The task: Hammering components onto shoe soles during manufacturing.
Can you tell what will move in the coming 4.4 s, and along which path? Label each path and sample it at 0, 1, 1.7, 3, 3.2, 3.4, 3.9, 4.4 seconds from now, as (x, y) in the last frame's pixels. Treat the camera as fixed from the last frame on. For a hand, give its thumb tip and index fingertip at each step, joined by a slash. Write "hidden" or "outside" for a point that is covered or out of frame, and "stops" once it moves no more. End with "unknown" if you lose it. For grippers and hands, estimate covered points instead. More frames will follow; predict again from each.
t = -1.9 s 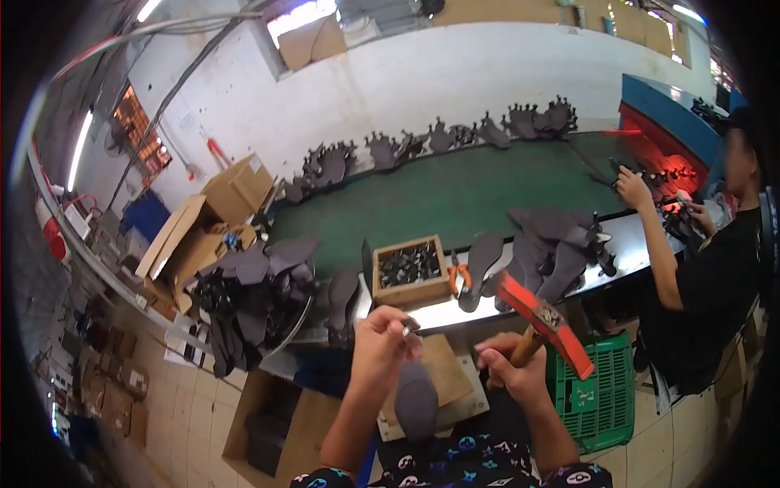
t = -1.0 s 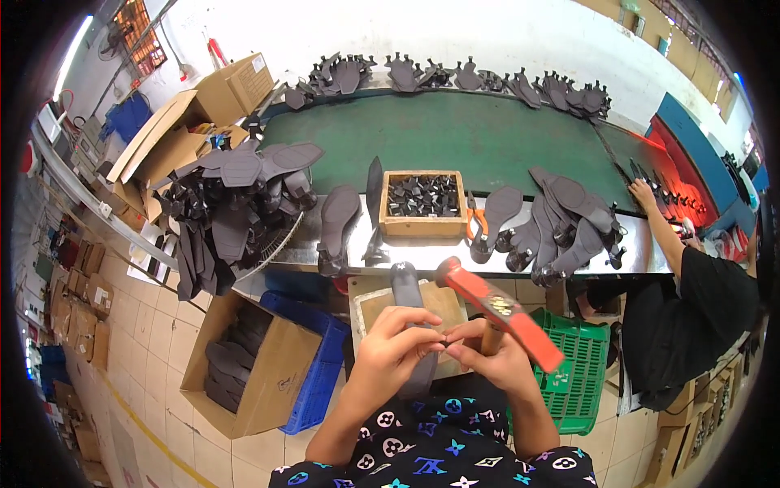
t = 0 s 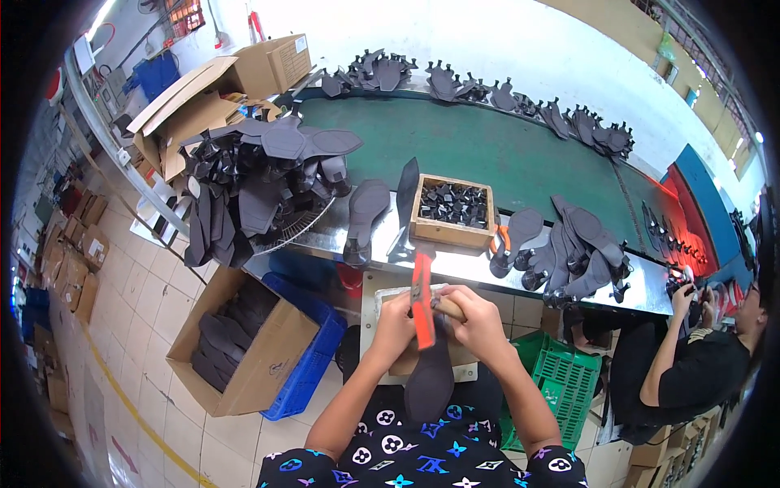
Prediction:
red hammer with wooden handle: (429, 301) (474, 307) (509, 288) (452, 302) (428, 328) (448, 329) stops
black heeled shoe sole: (429, 366) (431, 362) (433, 360) (441, 415) (446, 442) (451, 451) (462, 452) (439, 397)
small black heel tip: (442, 294) (434, 302) (433, 297) (445, 358) (452, 390) (465, 406) (476, 409) (432, 336)
left hand: (430, 311)/(429, 294) (432, 313)/(434, 301) (427, 318)/(434, 296) (437, 376)/(439, 377) (447, 408)/(455, 415) (461, 426)/(472, 433) (468, 428)/(480, 445) (437, 352)/(442, 362)
right hand: (449, 313)/(444, 297) (477, 350)/(484, 317) (513, 331)/(521, 299) (473, 331)/(469, 300) (449, 353)/(444, 331) (484, 397)/(439, 409) (502, 397)/(450, 420) (481, 346)/(440, 345)

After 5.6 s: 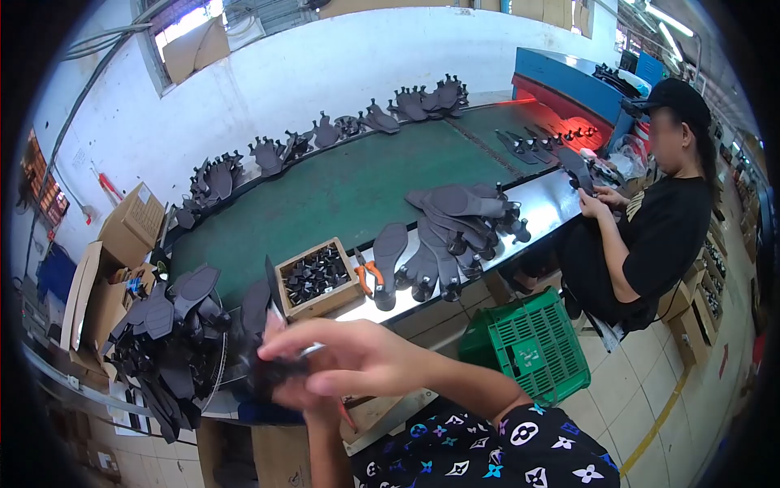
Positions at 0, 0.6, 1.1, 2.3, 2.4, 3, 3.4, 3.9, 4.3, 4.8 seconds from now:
red hammer with wooden handle: (349, 412) (505, 365) (504, 349) (394, 350) (385, 337) (328, 359) (312, 396) (349, 383) (335, 386) (380, 344)
black heeled shoe sole: (278, 372) (365, 414) (366, 410) (366, 410) (365, 412) (376, 414) (372, 424) (372, 413) (375, 414) (369, 421)
small black heel tip: hidden hidden hidden (363, 411) (355, 388) (331, 375) (332, 371) (333, 366) (335, 371) (339, 378)
left hand: (314, 355)/(272, 335) (338, 381)/(307, 367) (308, 267)/(308, 266) (352, 413)/(342, 398) (340, 388)/(322, 373) (337, 377)/(326, 369) (332, 382)/(320, 369) (338, 378)/(333, 366) (351, 386)/(293, 353) (344, 389)/(336, 372)
right hand: (323, 370)/(281, 333) (501, 383)/(514, 384) (478, 369)/(482, 383) (368, 412)/(365, 403) (363, 396)/(361, 388) (341, 370)/(331, 359) (346, 387)/(329, 378) (383, 408)/(360, 379) (382, 403)/(354, 381) (399, 389)/(379, 365)

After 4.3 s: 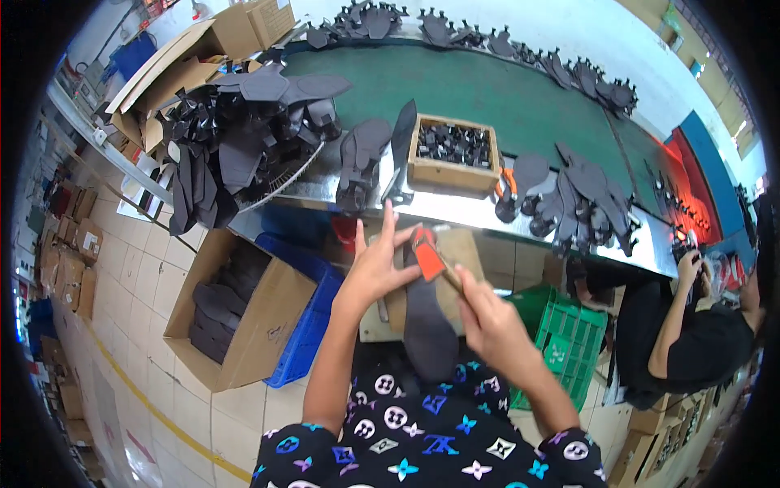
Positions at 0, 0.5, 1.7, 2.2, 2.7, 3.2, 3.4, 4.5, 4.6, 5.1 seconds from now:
red hammer with wooden handle: (435, 262) (524, 246) (426, 281) (426, 281) (426, 281) (426, 281) (426, 281) (556, 352) (553, 356) (551, 325)
black heeled shoe sole: (427, 317) (428, 321) (460, 472) (483, 350) (357, 181) (368, 174) stops
black heeled shoe sole: hidden hidden hidden hidden (558, 204) (555, 178) (537, 142) (430, 301) stops
small black heel tip: (421, 250) (422, 258) (509, 430) (530, 296) hidden hidden hidden hidden hidden hidden
left hand: (421, 275)/(385, 207) (420, 274)/(423, 252) (483, 449)/(490, 448) (461, 365)/(471, 327) (348, 152)/(331, 128) (418, 201)/(417, 166) (462, 204)/(448, 146) (395, 193)/(422, 181) (363, 192)/(394, 189) (430, 148)/(431, 143)
right hand: (473, 308)/(469, 267) (510, 301)/(516, 265) (503, 432)/(490, 408) (539, 300)/(512, 278) (527, 208)/(539, 202) (549, 160)/(547, 168) (551, 121)/(542, 130) (541, 358)/(534, 372) (538, 359)/(533, 373) (534, 323)/(535, 337)

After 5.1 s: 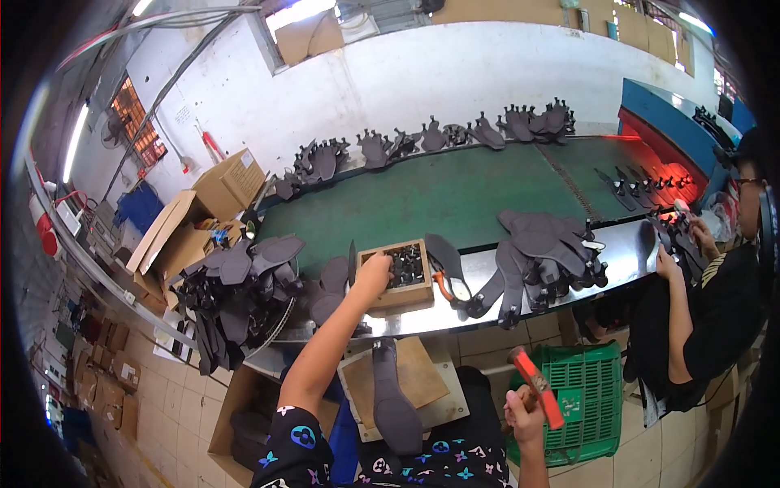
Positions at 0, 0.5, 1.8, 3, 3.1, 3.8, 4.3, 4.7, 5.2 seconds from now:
red hammer with wooden handle: (534, 390) (503, 345) (406, 345) (388, 361) (387, 361) (464, 386) (388, 370) (386, 373) (370, 379)
black heeled shoe sole: (394, 403) (394, 403) (398, 410) (400, 412) (399, 413) (398, 411) (408, 414) (391, 457) outside
small black heel tip: hidden (403, 305) (380, 353) (378, 360) (378, 361) (382, 360) (382, 360) (376, 411) (403, 447)
left hand: (388, 271)/(389, 265) (392, 309)/(399, 313) (391, 360)/(383, 351) (387, 363)/(387, 351) (387, 364)/(387, 352) (390, 373)/(362, 332) (390, 375)/(384, 353) (381, 424)/(374, 422) (409, 465)/(424, 469)
right hand: (508, 396)/(515, 407) (462, 359)/(459, 349) (398, 355)/(393, 345) (392, 389)/(390, 358) (390, 388)/(388, 356) (390, 387)/(382, 355) (392, 380)/(389, 354) (408, 385)/(396, 363) (412, 433)/(396, 446)

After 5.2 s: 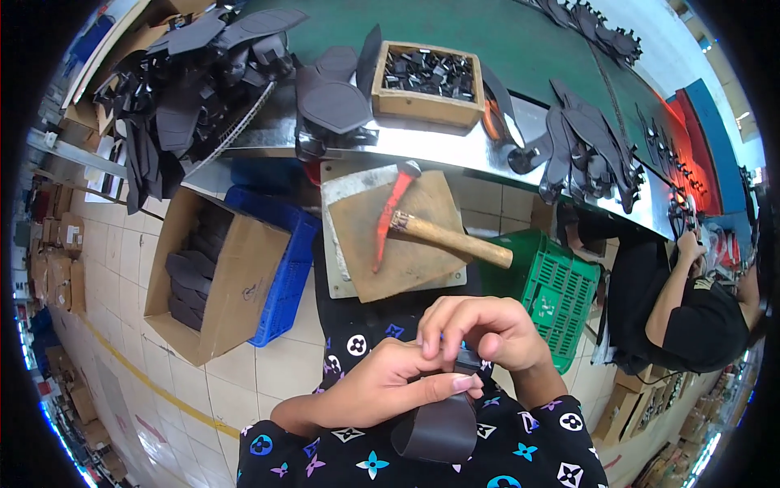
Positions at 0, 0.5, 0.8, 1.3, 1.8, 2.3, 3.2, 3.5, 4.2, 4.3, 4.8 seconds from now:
red hammer with wooden handle: (417, 228) (428, 219) (494, 187) (453, 182) (454, 195) (461, 208) (501, 207) (388, 238) (393, 245) stops
black heeled shoe sole: (441, 421) (402, 347) (428, 286) (395, 257) (400, 279) (425, 276) (429, 303) (447, 389) (474, 309) (463, 278) (330, 123)
black heeled shoe sole: (502, 107) (502, 107) (502, 107) (502, 107) (502, 107) (502, 107) (502, 107) (502, 107) (502, 107) (502, 107) (515, 93)
small black heel tip: (467, 360) (365, 279) (398, 213) (351, 188) (350, 205) (397, 206) (412, 255) (439, 333) (507, 248) (484, 210) hidden
left hand: (462, 382)/(470, 384) (391, 289)/(396, 268) (406, 222)/(411, 215) (363, 195)/(363, 187) (362, 213)/(367, 207) (402, 223)/(389, 188) (409, 269)/(404, 252) (439, 363)/(432, 361) (449, 328)/(466, 287) (452, 305)/(455, 261) (327, 104)/(319, 87)
right hand: (499, 345)/(439, 349) (458, 255)/(470, 243) (467, 235)/(476, 207) (427, 236)/(440, 196) (432, 249)/(437, 224) (460, 270)/(461, 247) (486, 258)/(487, 234) (427, 260)/(425, 232) (510, 264)/(499, 240) (544, 193)/(527, 184) (512, 137)/(515, 130)

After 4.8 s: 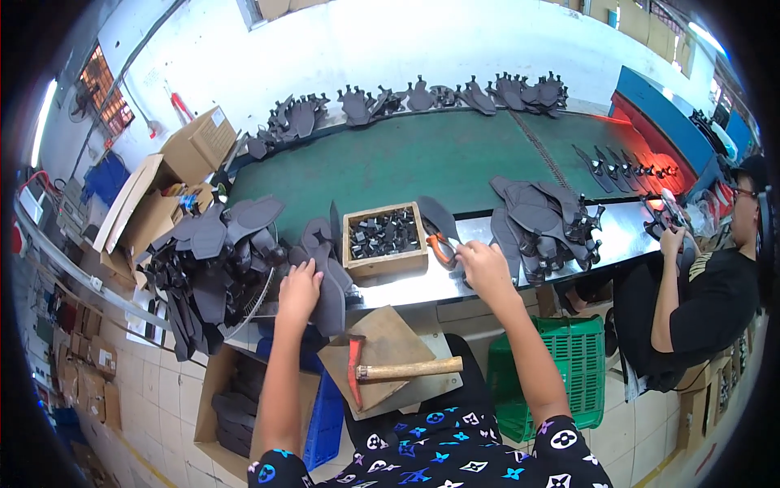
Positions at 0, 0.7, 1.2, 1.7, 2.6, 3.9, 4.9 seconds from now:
red hammer with wooden handle: (384, 371) (489, 376) (547, 373) (531, 354) (459, 320) (389, 297) (399, 328)
black heeled shoe sole: (444, 227) (357, 403) (385, 375) (383, 364) (383, 364) (393, 383) (395, 389)
small black heel tip: hidden hidden hidden hidden (406, 358) (379, 319) (376, 330)
left hand: (317, 274)/(309, 260) (348, 361)/(350, 336) (368, 317)/(353, 295) (373, 235)/(372, 232) (397, 370)/(392, 361) (382, 325)/(377, 313) (375, 337)/(372, 328)
right hand: (459, 259)/(461, 251) (402, 379)/(406, 326) (526, 380)/(529, 372) (519, 353)/(518, 352) (414, 368)/(412, 350) (389, 322)/(385, 311) (407, 371)/(400, 334)

